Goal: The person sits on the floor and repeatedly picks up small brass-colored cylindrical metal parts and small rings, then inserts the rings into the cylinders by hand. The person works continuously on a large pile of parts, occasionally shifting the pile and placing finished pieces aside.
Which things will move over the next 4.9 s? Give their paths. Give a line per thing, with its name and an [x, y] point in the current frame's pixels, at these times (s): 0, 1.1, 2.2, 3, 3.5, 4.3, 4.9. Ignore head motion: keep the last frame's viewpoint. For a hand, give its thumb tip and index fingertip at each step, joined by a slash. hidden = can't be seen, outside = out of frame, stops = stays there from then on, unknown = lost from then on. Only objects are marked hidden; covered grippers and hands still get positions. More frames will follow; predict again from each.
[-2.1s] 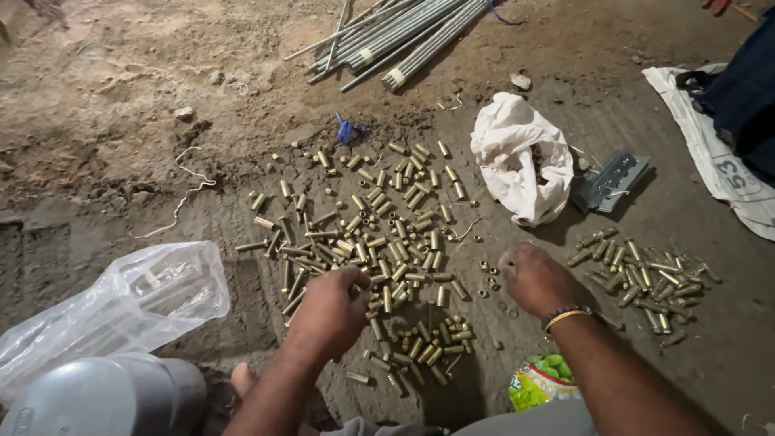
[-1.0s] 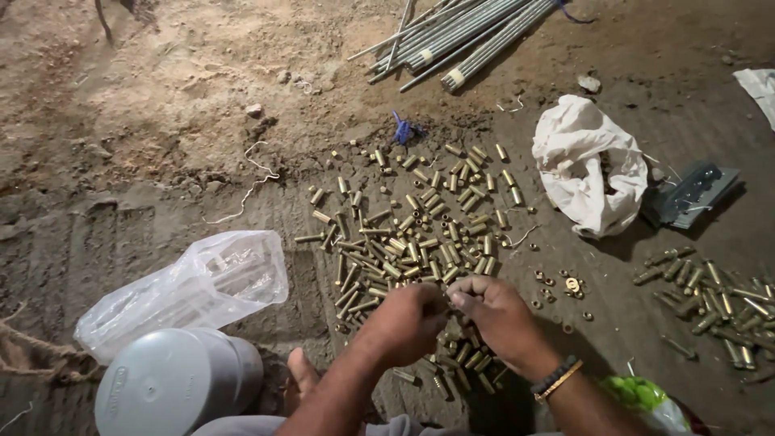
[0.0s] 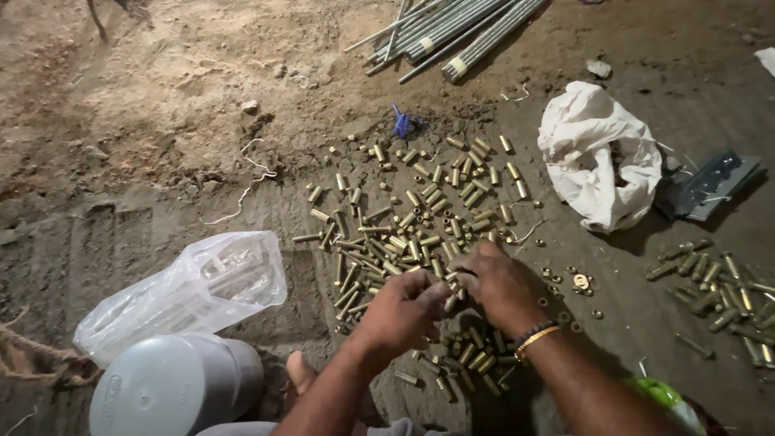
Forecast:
brass-colored anchor bolt: [447, 286] [450, 288] [445, 280] hidden hidden [457, 291] [470, 286]
left hand: [444, 289]/[444, 303] [448, 295]/[461, 299] [441, 290]/[450, 279] [441, 295]/[438, 298] [429, 306]/[421, 288] [452, 308]/[447, 306] [457, 289]/[458, 288]
right hand: [460, 280]/[453, 263] [461, 294]/[445, 284] [482, 276]/[476, 265] [495, 276]/[489, 269] [470, 295]/[466, 273] [473, 286]/[473, 281] [490, 297]/[487, 282]

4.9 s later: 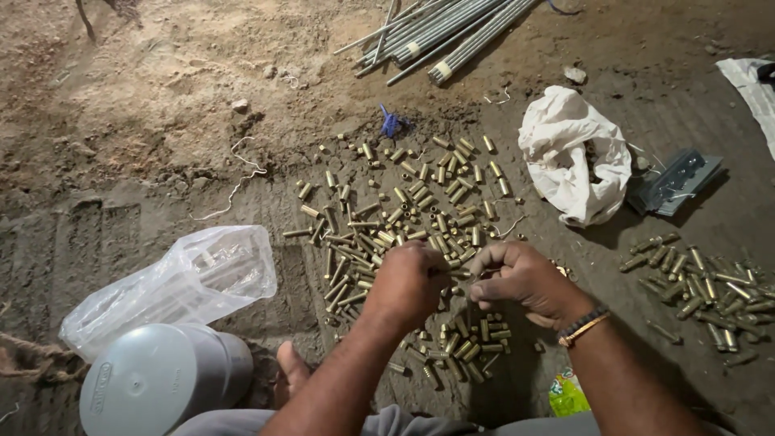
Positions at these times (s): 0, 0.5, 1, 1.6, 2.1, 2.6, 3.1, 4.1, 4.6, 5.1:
brass-colored anchor bolt: [459, 276] [458, 273] [462, 260] [464, 265] [459, 269] [456, 272] stops
left hand: [446, 279]/[447, 278] [450, 282]/[452, 277] [465, 280]/[459, 273] [469, 289]/[464, 270] [456, 280]/[457, 272] [448, 286]/[451, 279] [452, 283]/[448, 283] [447, 282]/[448, 280] [445, 284]/[446, 278] [450, 285]/[444, 272]
right hand: [478, 287]/[476, 273] [471, 275]/[471, 275] [491, 257]/[481, 249] [484, 266]/[474, 258] [479, 273]/[473, 262] [473, 271]/[474, 270] [480, 273]/[473, 266] [482, 245]/[476, 235] [470, 267]/[469, 231] [472, 264]/[472, 234]

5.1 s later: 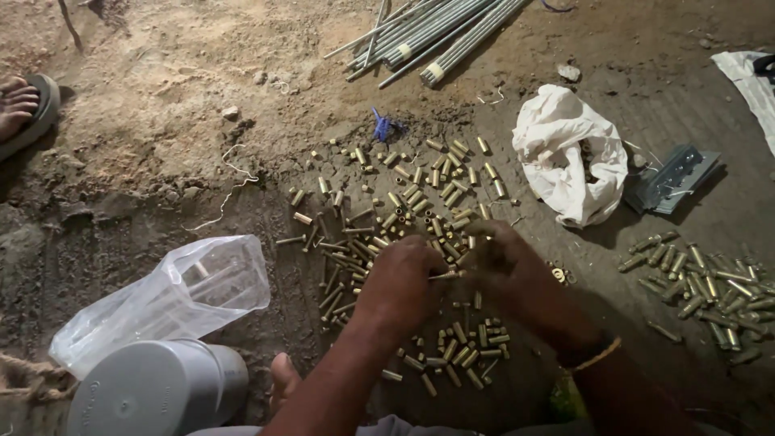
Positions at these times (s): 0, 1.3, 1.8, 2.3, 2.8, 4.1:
brass-colored anchor bolt: hidden hidden hidden [436, 271] [400, 280] [456, 308]
left hand: [446, 288]/[440, 276] [437, 292]/[428, 264] [446, 306]/[432, 286] [446, 285]/[451, 270] [415, 286]/[407, 268] [448, 295]/[452, 303]
right hand: [467, 267]/[467, 237] [633, 247]/[642, 251] [468, 292]/[468, 289] [544, 290]/[553, 285] [560, 294]/[560, 296] [470, 324]/[466, 305]

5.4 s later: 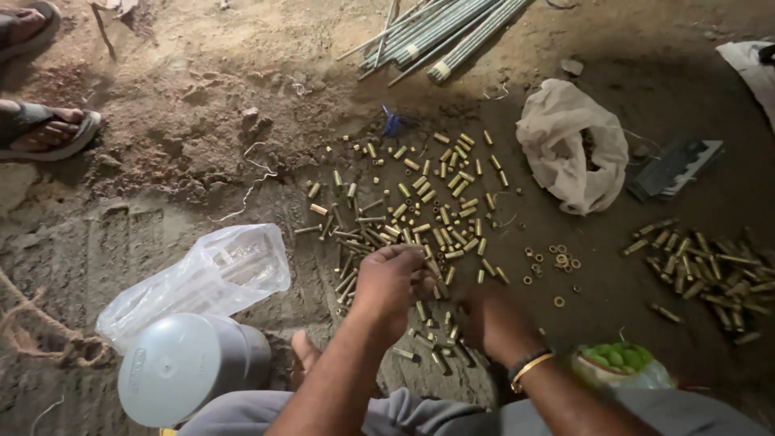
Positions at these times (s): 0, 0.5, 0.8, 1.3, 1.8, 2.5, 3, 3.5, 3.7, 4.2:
brass-colored anchor bolt: [424, 260] [435, 260] [442, 263] [430, 252] [437, 259] [436, 262] [421, 255] [420, 252] [425, 259] [415, 261]
brass cylindrical sleeve: hidden [460, 268] [454, 266] [436, 260] [442, 264] [444, 267] [427, 259] [427, 257] [431, 264] [420, 266]
left hand: [421, 251]/[424, 251] [419, 245]/[418, 245] [436, 252]/[437, 250] [428, 249]/[426, 245] [429, 249]/[427, 250] [426, 256]/[423, 253] [411, 244]/[407, 244] [415, 246]/[412, 247] [415, 248]/[410, 248] [407, 254]/[403, 253]
right hand: [455, 316]/[459, 310] [468, 280]/[471, 267] [460, 277]/[465, 263] [523, 278]/[531, 273] [483, 270]/[485, 260] [448, 285]/[448, 276] [510, 294]/[517, 291] outside outside outside

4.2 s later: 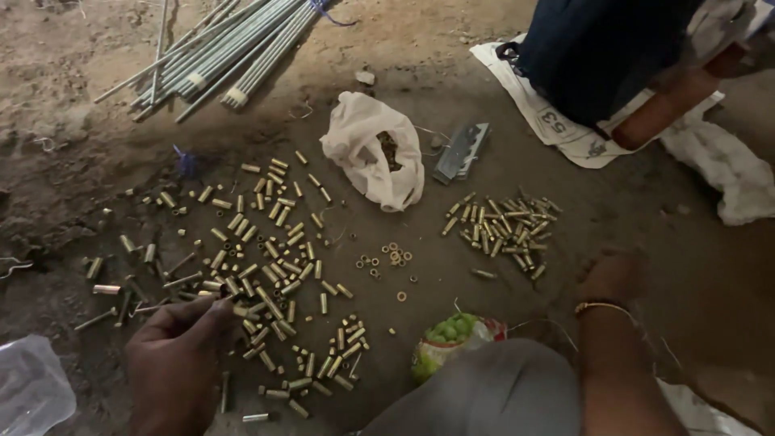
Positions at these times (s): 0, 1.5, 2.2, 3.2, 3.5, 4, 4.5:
brass-colored anchor bolt: [234, 308] [237, 288] [223, 285] [267, 294] [267, 292] [267, 291] [260, 290]
brass cylindrical sleeve: [241, 311] hidden hidden [273, 297] [273, 294] stops
left hand: [219, 303]/[217, 303] [227, 283]/[223, 283] [206, 270]/[203, 272] [248, 280]/[246, 281] [251, 282]/[246, 281] [249, 284]/[244, 283] [251, 285]/[244, 286]
right hand: [562, 249]/[583, 231] [378, 259]/[376, 234] [378, 298]/[374, 284] [283, 310]/[290, 298] [283, 306]/[288, 297] [286, 305]/[290, 301] [296, 298]/[295, 303]

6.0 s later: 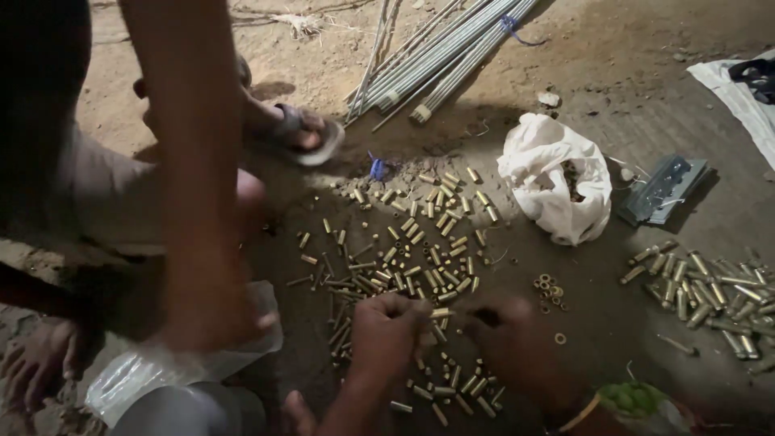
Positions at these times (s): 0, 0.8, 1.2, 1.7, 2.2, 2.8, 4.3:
brass-colored anchor bolt: [431, 315] [430, 325] [431, 327] [431, 326] [436, 323] [454, 316] [458, 326]
brass cylindrical sleeve: [441, 314] [440, 325] [441, 326] [439, 325] [444, 323] [462, 314] [466, 327]
left hand: [427, 304]/[427, 319] [426, 314]/[423, 335] [429, 313]/[428, 337] [428, 311]/[428, 335] [434, 307]/[432, 333] [449, 329]/[455, 316] [466, 344]/[457, 322]
right hand: [464, 324]/[464, 316] [461, 316]/[459, 331] [457, 328]/[452, 315] [459, 329]/[454, 318] [463, 316]/[460, 330] [483, 308]/[478, 325] [481, 335]/[465, 325]

